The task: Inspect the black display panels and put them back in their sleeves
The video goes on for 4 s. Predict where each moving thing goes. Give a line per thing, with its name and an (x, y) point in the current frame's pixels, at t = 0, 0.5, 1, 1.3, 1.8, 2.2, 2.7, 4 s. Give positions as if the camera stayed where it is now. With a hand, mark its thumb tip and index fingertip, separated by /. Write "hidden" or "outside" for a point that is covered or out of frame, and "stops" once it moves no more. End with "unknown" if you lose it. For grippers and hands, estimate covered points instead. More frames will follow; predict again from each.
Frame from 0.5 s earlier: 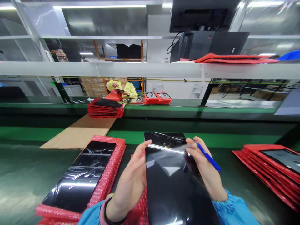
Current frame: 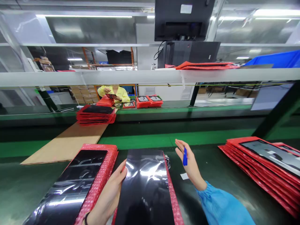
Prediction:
black display panel: (144, 191) (145, 194) (140, 195) (142, 193) (95, 199) (65, 193) (71, 188) (71, 188)
red bubble-wrap sleeve: (172, 197) (172, 197) (172, 197) (146, 188) (102, 196) (69, 195) (74, 190) (74, 190)
blue pen: (185, 156) (171, 158) (176, 197) (174, 196) (186, 191) (182, 202) (177, 214) (184, 204)
left hand: (128, 166)/(129, 161) (131, 178)/(127, 165) (122, 193)/(122, 189) (135, 185)/(137, 179) (95, 174)/(99, 165) (62, 171)/(65, 168) (116, 189)/(117, 184) (130, 173)/(129, 175)
right hand: (174, 149)/(176, 143) (166, 153)/(165, 152) (164, 191)/(161, 185) (164, 190)/(160, 187) (176, 184)/(172, 182) (172, 185)/(158, 185) (157, 212)/(167, 219) (163, 196)/(171, 209)

